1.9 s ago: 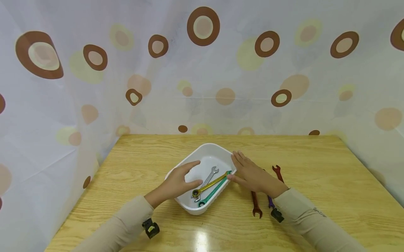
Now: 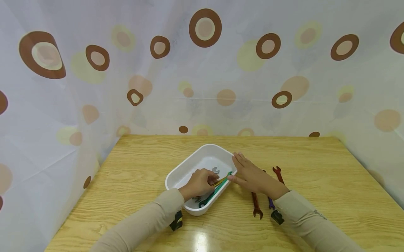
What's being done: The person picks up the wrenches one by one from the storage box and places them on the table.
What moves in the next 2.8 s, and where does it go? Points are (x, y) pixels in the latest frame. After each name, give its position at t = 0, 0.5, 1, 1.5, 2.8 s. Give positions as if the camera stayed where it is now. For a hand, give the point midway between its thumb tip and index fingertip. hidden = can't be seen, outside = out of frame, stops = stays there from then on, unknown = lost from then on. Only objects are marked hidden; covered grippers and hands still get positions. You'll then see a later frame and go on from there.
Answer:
gold ratchet wrench: (213, 185) (214, 186) (212, 185) (213, 183) (188, 165)
left hand: (220, 181) (221, 182) (221, 181) (221, 178) (198, 157)

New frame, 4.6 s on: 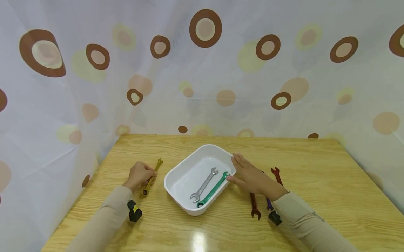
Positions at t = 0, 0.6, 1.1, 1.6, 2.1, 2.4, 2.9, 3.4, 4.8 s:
left hand: (163, 172) (162, 172) (160, 172) (160, 171) (161, 165) (168, 156) (191, 159) (210, 174) (211, 183)

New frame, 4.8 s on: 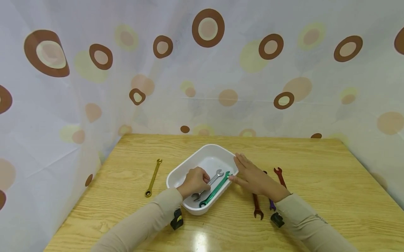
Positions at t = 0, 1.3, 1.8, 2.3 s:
silver open-end wrench: (208, 184) (210, 182) (210, 180) (205, 170)
left hand: (214, 183) (216, 181) (217, 179) (212, 167)

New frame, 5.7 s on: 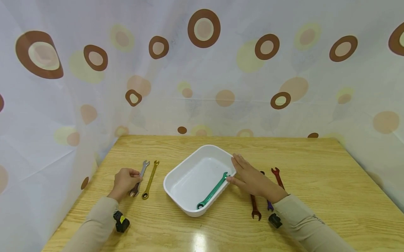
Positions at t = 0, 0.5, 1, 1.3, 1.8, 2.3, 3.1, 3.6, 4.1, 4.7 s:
green ratchet wrench: (213, 190) (213, 190) (213, 190) (213, 190) (213, 190) (213, 190) (215, 191) (215, 190) (214, 189) (211, 182)
left hand: (148, 175) (148, 175) (149, 173) (159, 161) (201, 172) (219, 187) (220, 189) (221, 189) (220, 187) (217, 179)

